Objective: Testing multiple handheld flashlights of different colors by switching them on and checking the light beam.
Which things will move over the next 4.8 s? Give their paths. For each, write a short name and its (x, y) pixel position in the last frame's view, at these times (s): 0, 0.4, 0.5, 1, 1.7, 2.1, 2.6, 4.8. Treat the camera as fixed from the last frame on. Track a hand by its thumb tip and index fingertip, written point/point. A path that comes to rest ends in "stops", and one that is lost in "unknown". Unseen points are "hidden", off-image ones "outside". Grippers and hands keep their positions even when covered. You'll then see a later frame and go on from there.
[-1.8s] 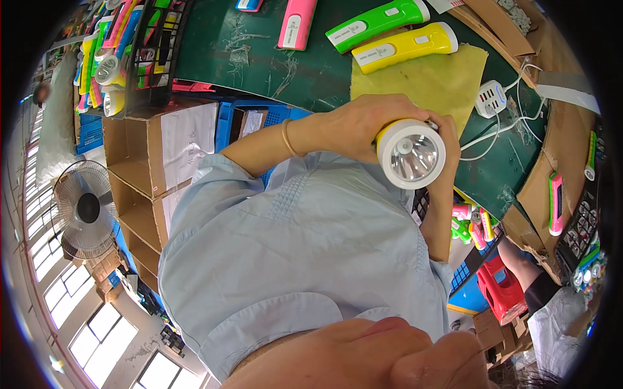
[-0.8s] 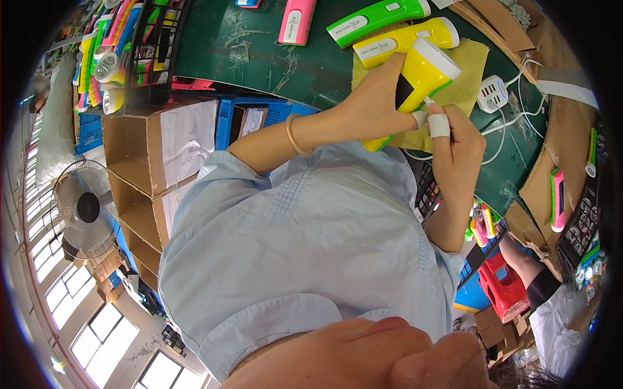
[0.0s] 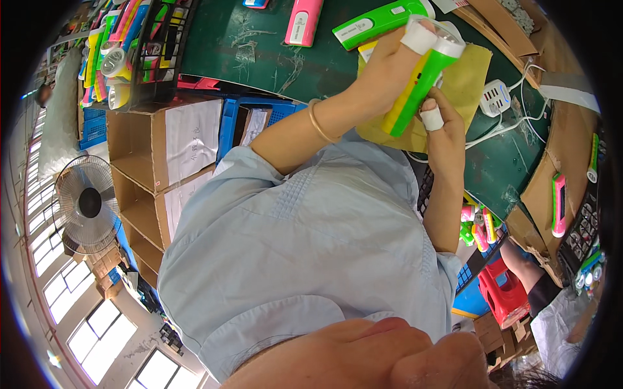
green and yellow flashlight: (420, 80) (426, 76) (432, 62) (426, 73) (567, 158) hidden hidden hidden
green and pink flashlight: hidden hidden hidden hidden outside outside (426, 85) (159, 254)
white USB charging cable: (471, 144) (467, 143) (468, 145) (471, 147) (469, 159) (462, 152) (474, 144) hidden
left hand: (427, 33)/(435, 50) (399, 10)/(442, 44) (388, 7)/(442, 36) (388, 12)/(443, 52) outside outside (437, 90)/(432, 62) (129, 241)/(120, 252)
right hand: (420, 100)/(413, 86) (409, 89)/(428, 78) (408, 90)/(439, 85) (427, 96)/(418, 87) (560, 164)/(563, 164) (492, 106)/(483, 79) (410, 101)/(440, 81) unknown

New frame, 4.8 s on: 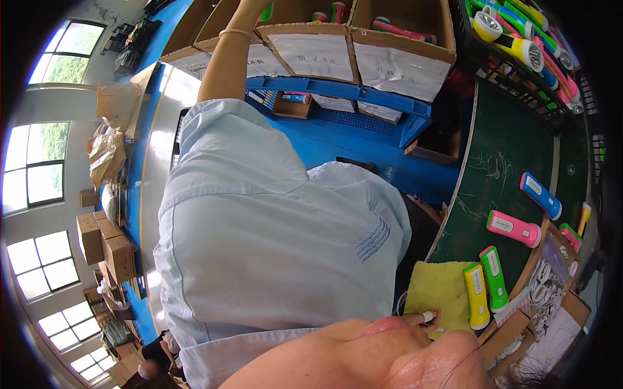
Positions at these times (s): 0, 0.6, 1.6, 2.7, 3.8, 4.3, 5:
green and pink flashlight: (266, 12) outside hidden hidden hidden hidden hidden
pink flashlight with green back: (570, 236) (570, 236) (585, 259) (468, 319) (432, 304) (429, 301) (459, 307)
white USB charging cable: hidden (408, 300) (411, 351) (405, 325) (418, 348) (419, 347) (406, 327)
left hand: outside outside (579, 254)/(574, 250) (485, 337)/(478, 337) (422, 318)/(446, 308) (420, 314)/(437, 307) (473, 327)/(466, 324)

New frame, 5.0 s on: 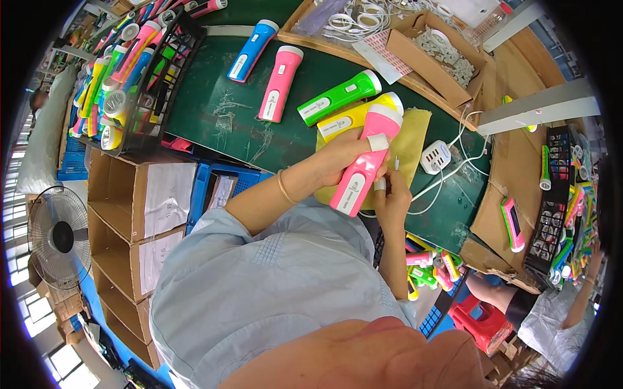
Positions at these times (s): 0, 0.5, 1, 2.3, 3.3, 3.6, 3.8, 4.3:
pink flashlight with green back: (368, 159) (375, 167) (383, 179) (358, 119) (373, 141) (361, 137) (366, 141) (389, 144)
white USB charging cable: (421, 194) (421, 193) (422, 192) (380, 213) (421, 188) (404, 204) (410, 196) (426, 193)
left hand: (386, 140)/(388, 146) (387, 143)/(392, 151) (379, 204)/(386, 152) (391, 108)/(356, 58) (380, 117)/(393, 111) (343, 91)/(373, 109) (331, 91)/(378, 110) (371, 125)/(393, 123)
right hand: (381, 180)/(383, 172) (380, 183)/(383, 173) (379, 178)/(383, 171) (423, 167)/(416, 158) (357, 181)/(371, 164) (351, 231)/(348, 224) (344, 221)/(355, 204) (363, 182)/(375, 166)

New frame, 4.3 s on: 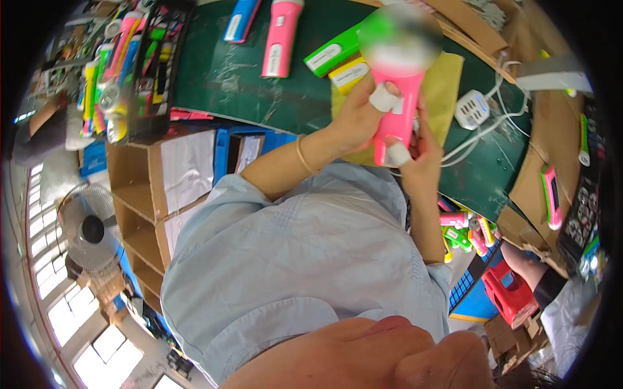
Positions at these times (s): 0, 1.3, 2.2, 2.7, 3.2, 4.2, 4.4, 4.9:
pink flashlight with green back: (397, 97) (398, 115) (558, 144) (572, 164) stops
green and pink flashlight: (341, 48) (341, 48) (353, 36) (419, 110) (363, 102) (348, 31) (369, 55) (367, 79)
white USB charging cable: (456, 152) (471, 134) (437, 161) (453, 146) (454, 144) (403, 173) (399, 176) (441, 151)
left hand: (379, 73)/(410, 70) (412, 134)/(407, 87) (348, 57)/(334, 25) (398, 138)/(398, 106) (396, 100)/(391, 81) (380, 23)/outside (388, 27)/(392, 22) (373, 34)/(402, 45)
right hand: (382, 139)/(396, 119) (420, 125)/(420, 138) (548, 146)/(541, 133) (414, 124)/(418, 107) (413, 136)/(413, 120) (431, 118)/(427, 110) (420, 102)/(420, 95) (377, 162)/(372, 146)

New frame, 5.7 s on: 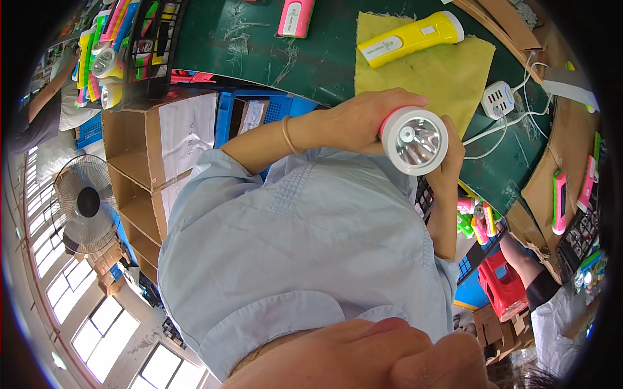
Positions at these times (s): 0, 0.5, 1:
green and pink flashlight: (412, 139) (414, 89) (423, 75)
white USB charging cable: (471, 141) (494, 131) (493, 130)
left hand: (401, 152)/(426, 105) (425, 118)/(427, 54) (430, 107)/(417, 45)
right hand: (426, 129)/(424, 121) (453, 124)/(445, 129) (436, 99)/(443, 108)

